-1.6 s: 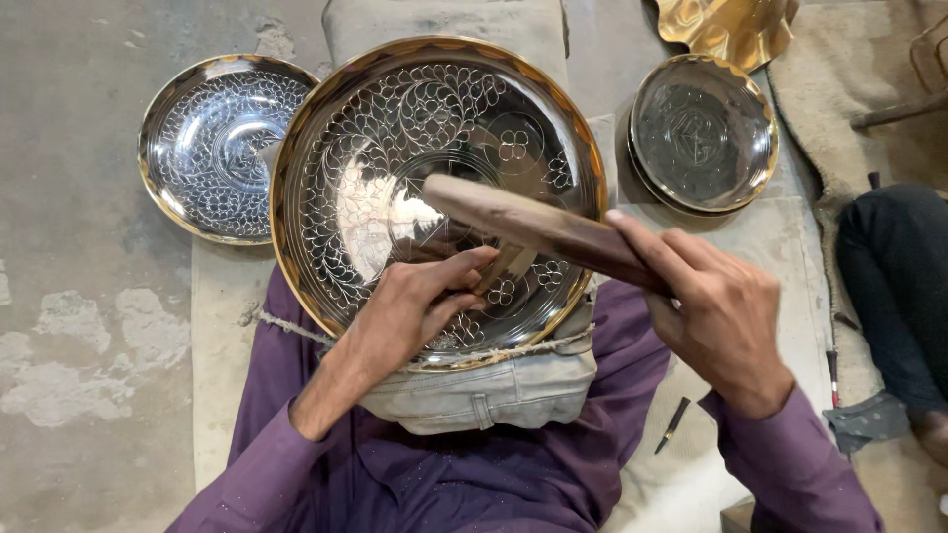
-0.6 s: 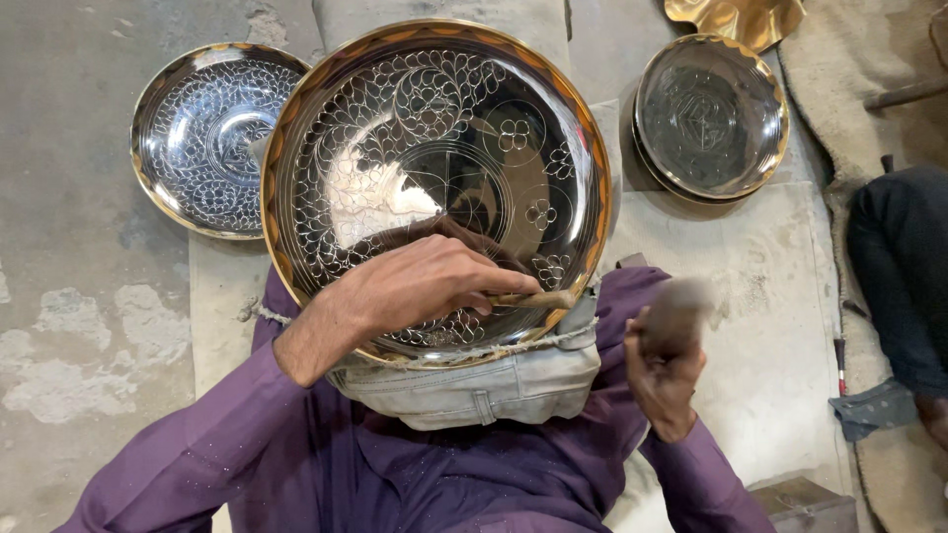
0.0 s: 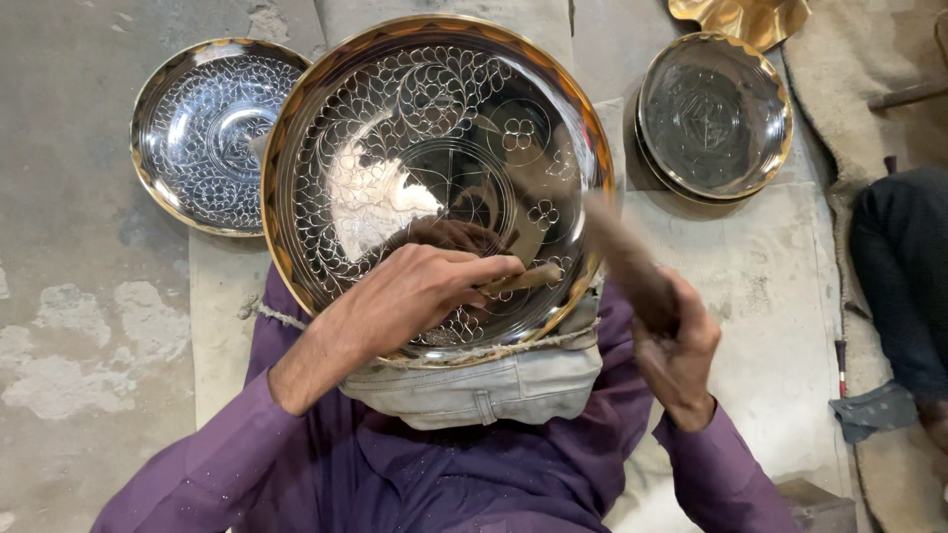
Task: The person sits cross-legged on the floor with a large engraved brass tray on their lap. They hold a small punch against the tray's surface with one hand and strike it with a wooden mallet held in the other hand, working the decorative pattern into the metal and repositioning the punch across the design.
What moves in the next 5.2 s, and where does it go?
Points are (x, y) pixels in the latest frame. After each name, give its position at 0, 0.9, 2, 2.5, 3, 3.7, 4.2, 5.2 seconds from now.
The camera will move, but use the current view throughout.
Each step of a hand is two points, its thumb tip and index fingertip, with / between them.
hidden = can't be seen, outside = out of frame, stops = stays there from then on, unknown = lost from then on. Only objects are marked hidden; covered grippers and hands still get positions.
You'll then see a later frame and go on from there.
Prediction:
long wooden mallet stick: (633, 266) (578, 238) (551, 209) (555, 202) (574, 215) (634, 246) (647, 333) (662, 179)
small engraving punch: (523, 280) (490, 263) (449, 256) (467, 244) (496, 252) (529, 282) (536, 305) (491, 256)
left hand: (474, 291)/(523, 258) (474, 303)/(488, 248) (466, 275)/(443, 228) (469, 273)/(460, 225) (479, 285)/(497, 228) (486, 300)/(537, 275) (481, 291)/(537, 288) (471, 290)/(489, 237)
right hand: (633, 310)/(653, 279) (644, 296)/(633, 232) (602, 208)/(567, 143) (624, 215)/(583, 159) (648, 263)/(647, 213) (634, 315)/(666, 269) (618, 312)/(634, 302) (627, 274)/(652, 221)

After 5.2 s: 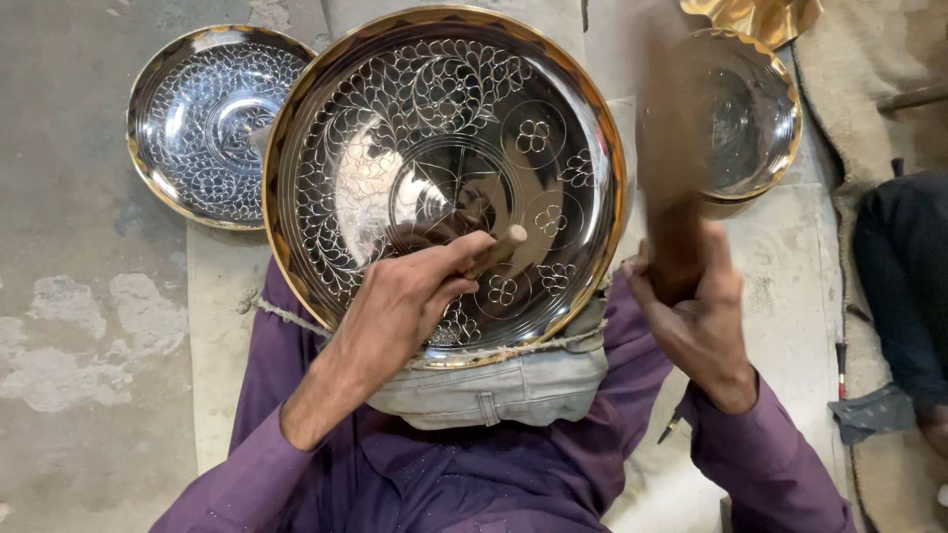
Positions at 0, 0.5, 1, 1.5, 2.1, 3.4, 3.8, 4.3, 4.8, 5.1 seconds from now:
long wooden mallet stick: (671, 178) (614, 161) (616, 156) (771, 282) (681, 266) (547, 119) (514, 176) (471, 131) (492, 111) (546, 177)
small engraving punch: (495, 253) (482, 246) (479, 245) (489, 232) (530, 272) (450, 224) (437, 231) (421, 239) (439, 227) (465, 224)
left hand: (474, 287)/(493, 234) (468, 287)/(474, 234) (464, 283)/(469, 232) (469, 274)/(489, 218) (466, 275)/(529, 261) (459, 261)/(445, 213) (451, 258)/(439, 217) (452, 261)/(425, 232) (458, 258)/(433, 211) (461, 260)/(460, 210)
right hand: (632, 274)/(659, 220) (624, 252)/(630, 179) (614, 250)/(622, 182) (588, 335)/(622, 310) (618, 322)/(667, 287) (613, 210)/(577, 111) (633, 218)/(584, 142) (593, 191)/(535, 114) (616, 175)/(572, 118) (637, 204)/(613, 141)

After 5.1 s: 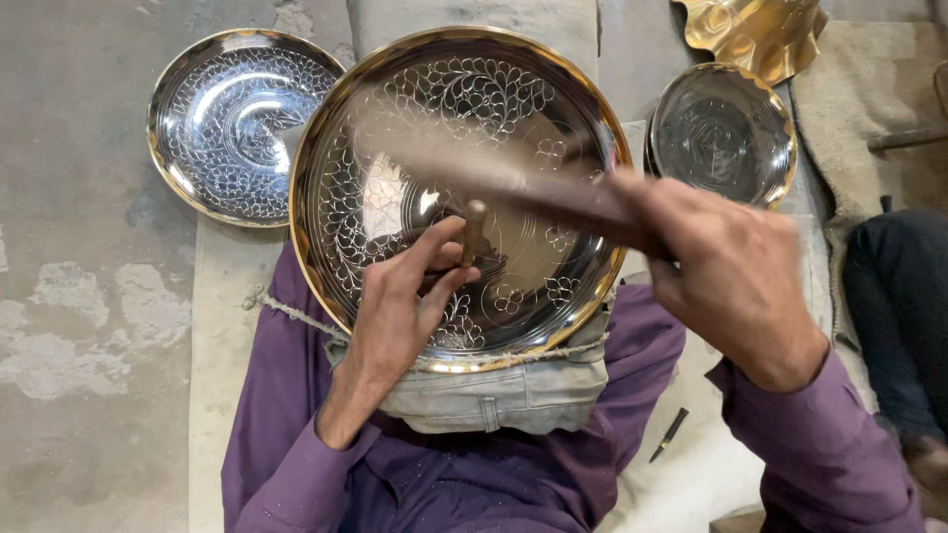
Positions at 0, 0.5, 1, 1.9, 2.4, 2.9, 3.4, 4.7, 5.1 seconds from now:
long wooden mallet stick: (555, 192) (563, 221) (640, 165) (613, 228) (581, 254) (563, 224) (480, 181) (566, 184) (577, 225)
small engraving punch: (472, 234) (493, 251) (494, 251) (532, 274) (524, 274) (487, 247) (430, 250) (505, 242) (522, 261)
left hand: (467, 269)/(469, 220) (478, 288)/(493, 237) (471, 287)/(486, 234) (486, 288)/(534, 261) (487, 288)/(534, 249) (476, 274)/(485, 230) (464, 270)/(436, 243) (485, 280)/(498, 227) (491, 290)/(528, 234)
right hand: (641, 223)/(621, 163) (651, 276)/(646, 212) (652, 270)/(672, 209) (639, 306)/(652, 268) (628, 311)/(643, 277) (649, 272)/(651, 216) (612, 211)/(591, 142) (660, 246)/(647, 182) (646, 299)/(656, 241)

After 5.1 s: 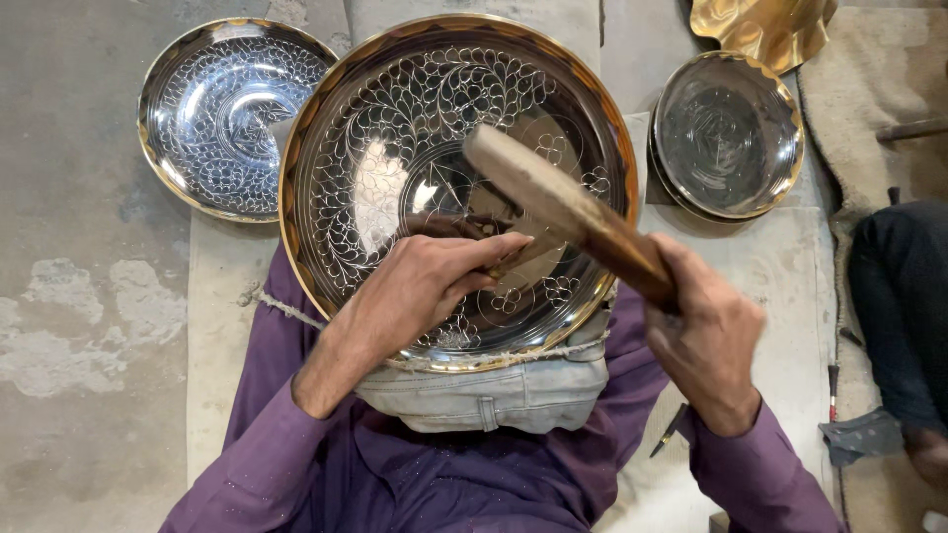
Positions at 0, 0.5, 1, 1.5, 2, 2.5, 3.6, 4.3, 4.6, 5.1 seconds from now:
long wooden mallet stick: (578, 219) (587, 230) (533, 172) (500, 152) (568, 181) (649, 153) (631, 295) (587, 330) (624, 327) (669, 313)
small engraving punch: (521, 256) (522, 259) (436, 227) (443, 224) (490, 232) (498, 235) (522, 273) (517, 273) (512, 258) (504, 255)
left hand: (490, 286)/(528, 229) (485, 284)/(523, 242) (457, 262)/(433, 212) (460, 263)/(440, 214) (468, 272)/(488, 209) (466, 275)/(494, 216) (474, 280)/(526, 257) (463, 276)/(518, 259) (457, 276)/(511, 237) (458, 275)/(506, 240)
right hand: (648, 294)/(659, 235) (644, 306)/(643, 254) (629, 256)/(630, 173) (610, 214)/(577, 122) (660, 263)/(644, 177) (645, 267)/(654, 193) (587, 401)/(644, 338) (563, 423)/(613, 368) (569, 416)/(611, 368) (585, 405)/(638, 350)

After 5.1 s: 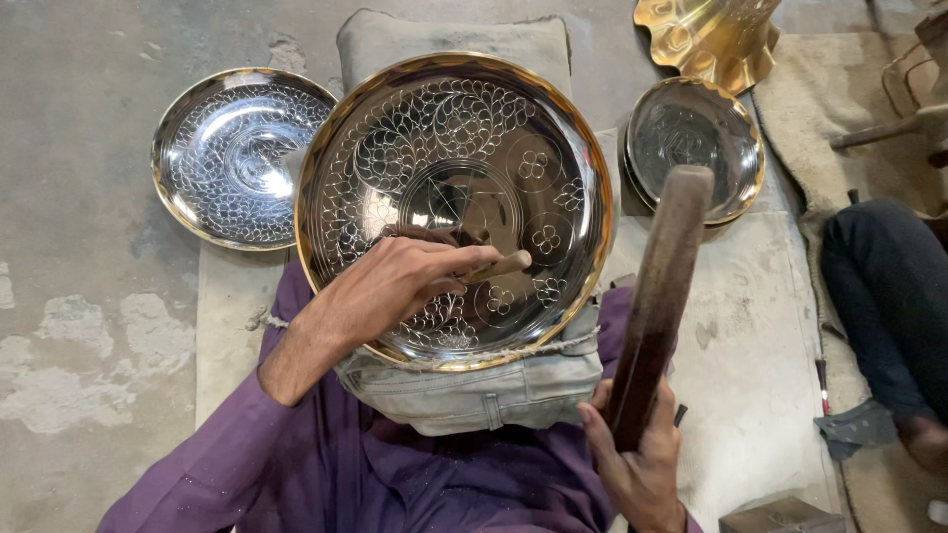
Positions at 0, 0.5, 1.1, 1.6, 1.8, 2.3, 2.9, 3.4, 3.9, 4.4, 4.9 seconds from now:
long wooden mallet stick: (656, 314) (660, 322) (717, 359) (795, 410) (840, 439) (664, 199) (602, 221) (602, 222) (614, 246) (644, 281) (595, 251)
small engraving punch: (498, 268) (444, 235) (443, 241) (492, 225) (501, 228) (515, 239) (515, 239) (514, 240) (500, 239) (518, 256) (517, 255)
left hand: (455, 290)/(498, 254) (434, 270)/(444, 219) (447, 281)/(439, 224) (486, 269)/(488, 212) (488, 269)/(498, 216) (492, 273)/(517, 222) (494, 274)/(516, 220) (489, 277)/(516, 225) (483, 267)/(505, 219) (485, 284)/(521, 238) (479, 285)/(519, 234)
right hand: (585, 409)/(631, 352) (584, 425)/(616, 366) (589, 495)/(606, 404) outside/(638, 463) (652, 512)/(661, 423) (663, 286)/(698, 215) (657, 275)/(655, 206) (658, 278)/(660, 211) (662, 311)/(661, 252) (597, 348)/(607, 342) (627, 316)/(641, 286)

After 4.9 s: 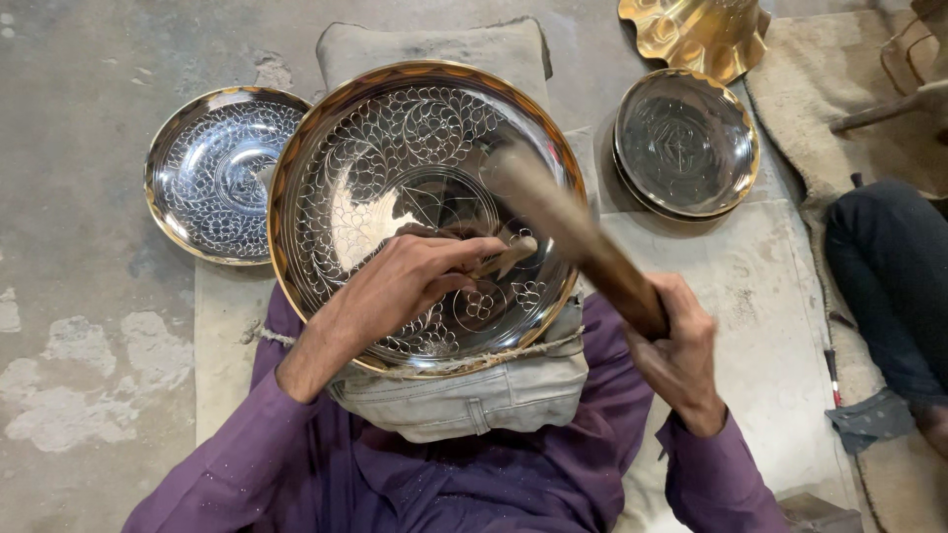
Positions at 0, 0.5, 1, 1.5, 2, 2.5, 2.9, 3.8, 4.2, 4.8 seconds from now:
long wooden mallet stick: (588, 249) (543, 174) (482, 172) (622, 223) (611, 277) (657, 330) (603, 356) (643, 299) (563, 224) (483, 186)
small engraving punch: (505, 258) (463, 240) (439, 241) (503, 250) (515, 262) (520, 280) (519, 300) (502, 269) (475, 253) (418, 253)
left hand: (469, 288)/(506, 236) (458, 273)/(463, 227) (454, 276)/(435, 231) (478, 288)/(501, 234) (480, 293)/(510, 242) (479, 297)/(520, 265) (476, 301)/(521, 284) (455, 290)/(496, 246) (458, 284)/(470, 239) (442, 284)/(420, 242)
right hand: (624, 313)/(636, 283) (620, 268)/(616, 186) (599, 248)/(553, 164) (612, 327)/(643, 282) (598, 366)/(646, 300) (586, 411)/(619, 374) (568, 426)/(609, 397) (598, 384)/(633, 344) (631, 310)/(635, 233) (603, 227)/(552, 150)

